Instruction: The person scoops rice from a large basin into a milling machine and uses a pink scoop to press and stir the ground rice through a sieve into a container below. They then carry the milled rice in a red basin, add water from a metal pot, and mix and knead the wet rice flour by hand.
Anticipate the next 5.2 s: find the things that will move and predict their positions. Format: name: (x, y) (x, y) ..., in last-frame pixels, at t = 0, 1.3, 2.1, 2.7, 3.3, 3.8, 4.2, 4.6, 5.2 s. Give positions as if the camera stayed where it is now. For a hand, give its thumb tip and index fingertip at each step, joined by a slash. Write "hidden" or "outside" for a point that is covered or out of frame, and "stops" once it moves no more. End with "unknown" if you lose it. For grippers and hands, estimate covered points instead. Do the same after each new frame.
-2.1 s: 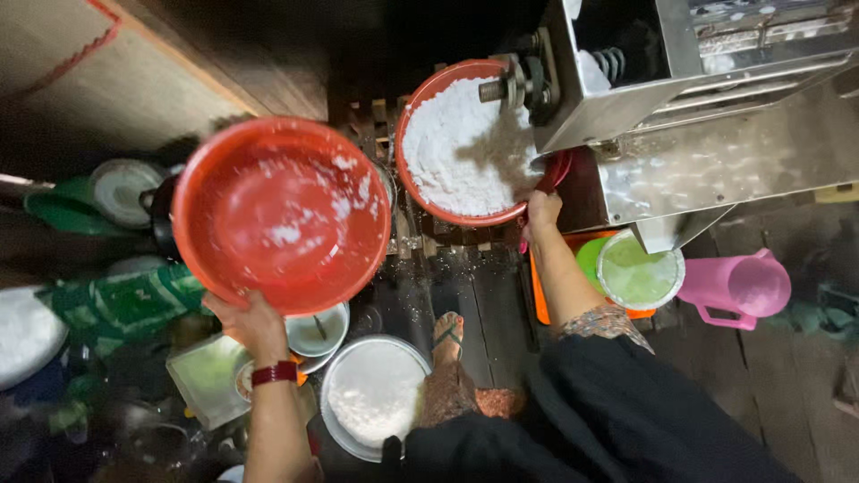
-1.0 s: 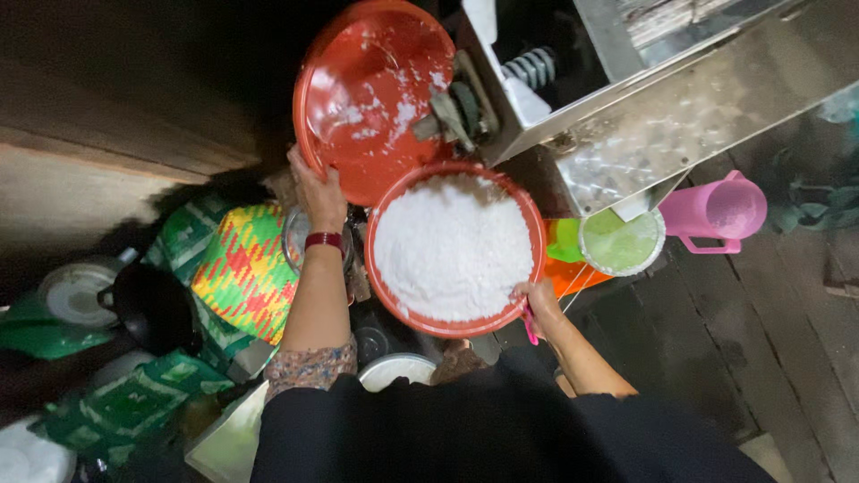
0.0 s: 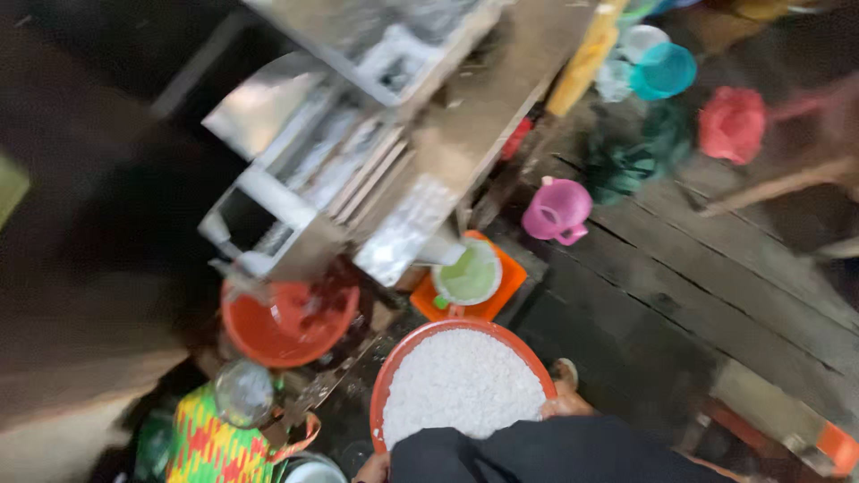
red basin of white ground rice: (463, 396) outside outside outside outside outside outside outside outside
left hand: (399, 424)/(421, 422) (816, 320)/(812, 329) outside outside outside outside outside outside outside
right hand: (536, 408)/(540, 407) outside outside outside outside outside outside outside outside

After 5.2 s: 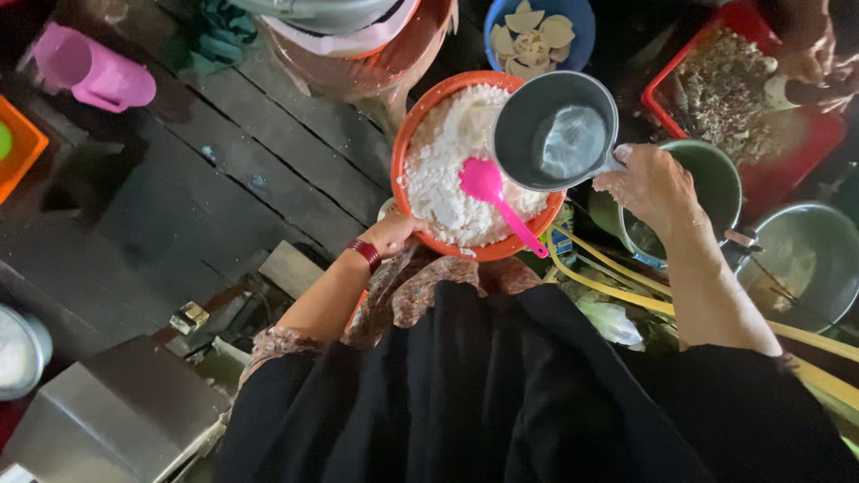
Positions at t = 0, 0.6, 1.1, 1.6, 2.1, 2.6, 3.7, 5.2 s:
red basin of white ground rice: (472, 166) (448, 156) (445, 159) (445, 160) (447, 160) (445, 164) (427, 170) outside
pink plastic scoop: (497, 197) (448, 158) (470, 181) (467, 184) (469, 184) (469, 187) (451, 189) outside
gray water dipper pot with handle: (556, 131) (508, 176) (543, 150) (549, 106) (498, 60) (473, 60) (725, 211) hidden
left hand: (433, 225)/(435, 227) (422, 220)/(422, 217) (411, 226)/(412, 226) (405, 230)/(411, 232) (408, 231)/(412, 227) (407, 233)/(411, 230) (393, 247)/(400, 244) outside
right hand: (601, 184)/(612, 170) (560, 209)/(568, 190) (592, 188)/(600, 165) (594, 147)/(606, 134) (546, 115)/(560, 96) (520, 133)/(523, 112) (500, 104)/(493, 100) outside

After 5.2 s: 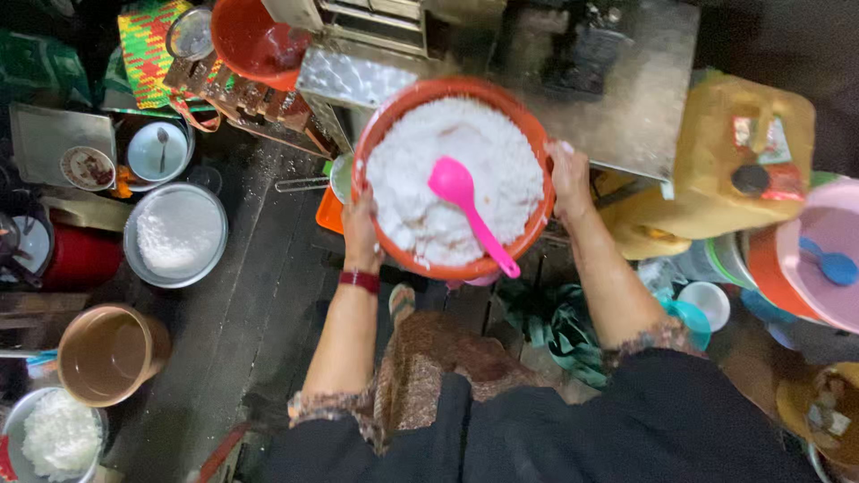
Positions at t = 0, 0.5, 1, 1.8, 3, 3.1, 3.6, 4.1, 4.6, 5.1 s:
red basin of white ground rice: (454, 178) (439, 127) (448, 131) (445, 135) (446, 132) (447, 133) (450, 135) (444, 133) stops
pink plastic scoop: (466, 205) (435, 127) hidden hidden outside outside (564, 86) (498, 158) (546, 105) outside
left hand: (369, 181)/(373, 180) (358, 133)/(365, 124) (374, 145)/(378, 141) (369, 145)/(374, 142) (369, 144)/(374, 136) (370, 146)/(374, 137) (375, 151)/(378, 143) (367, 148)/(373, 143) (370, 149)/(373, 143) (367, 143)/(372, 134)
right hand: (546, 136)/(541, 148) (454, 158)/(451, 129) (518, 149)/(524, 153) (506, 161)/(514, 162) outside outside (494, 168)/(502, 173) (497, 167)/(500, 173) (556, 116)/(559, 121) outside

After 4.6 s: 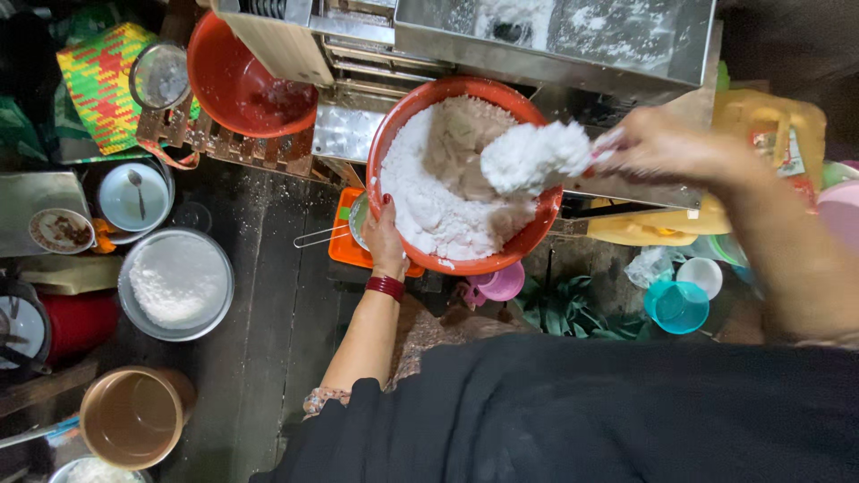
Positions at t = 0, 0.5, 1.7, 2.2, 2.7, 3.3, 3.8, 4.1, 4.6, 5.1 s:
pink plastic scoop: (580, 156) (634, 9) hidden (595, 133) (519, 148) (450, 162) (450, 132) (482, 158) (507, 176) (530, 193)
right hand: (594, 170)/(593, 169) (657, 38)/outside (555, 156)/(541, 160) (614, 146)/(600, 142) unknown

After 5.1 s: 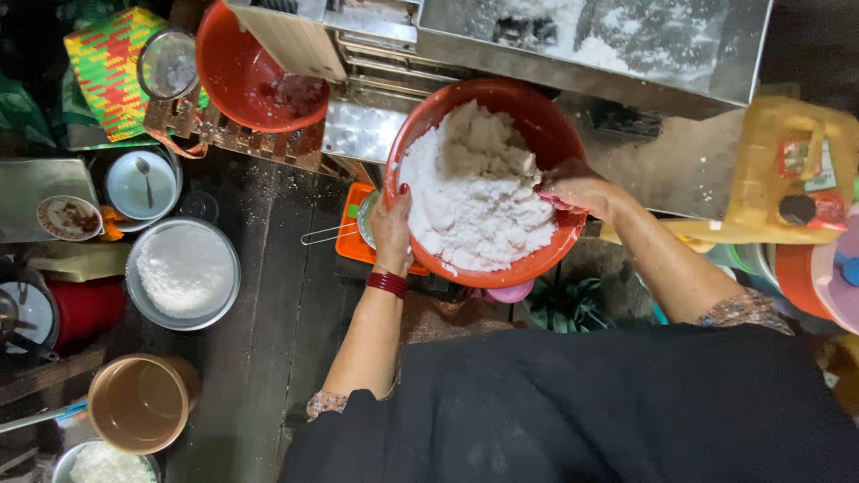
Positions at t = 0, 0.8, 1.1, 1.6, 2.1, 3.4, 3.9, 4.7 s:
pink plastic scoop: (548, 197) (589, 166) (592, 63) (573, 212) hidden (611, 71) (494, 227) (533, 158)
left hand: (408, 194)/(407, 181) (413, 197)/(413, 184) (414, 196)/(414, 185) (423, 199)/(421, 186) (420, 212)/(422, 211) (413, 202)/(412, 189) (425, 201)/(423, 186) (413, 208)/(413, 195)
right hand: (539, 195)/(554, 199) (596, 175)/(580, 177) (630, 68)/(592, 91) (611, 228)/(609, 221) (512, 222)/(517, 230) (627, 59)/(588, 88) (509, 254)/(514, 245) (553, 209)/(554, 197)

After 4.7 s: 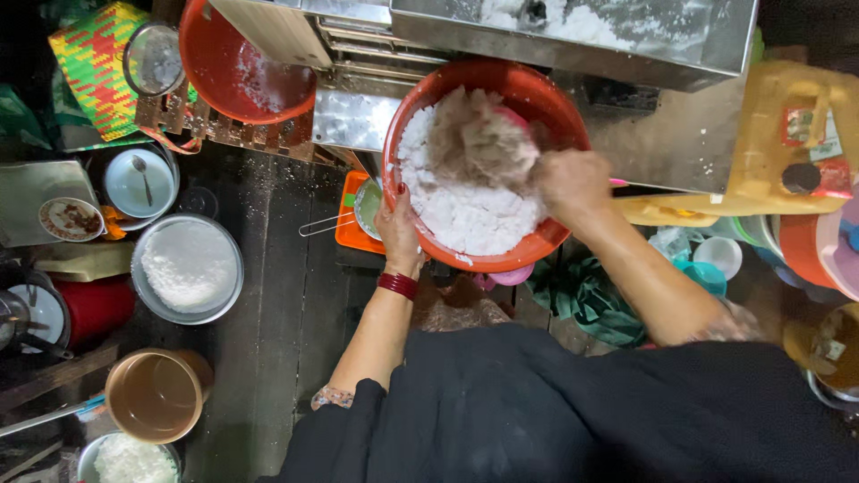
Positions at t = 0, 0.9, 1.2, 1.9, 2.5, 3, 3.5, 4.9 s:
pink plastic scoop: (523, 130) hidden hidden (679, 110) (467, 110) (492, 162) hidden (542, 144)
right hand: (545, 182)/(546, 170) (500, 203)/(511, 205) (522, 198)/(529, 194) (633, 71)/(617, 86) (508, 147)/(508, 142) (537, 168)/(530, 162) (503, 143)/(498, 141) (555, 168)/(566, 170)

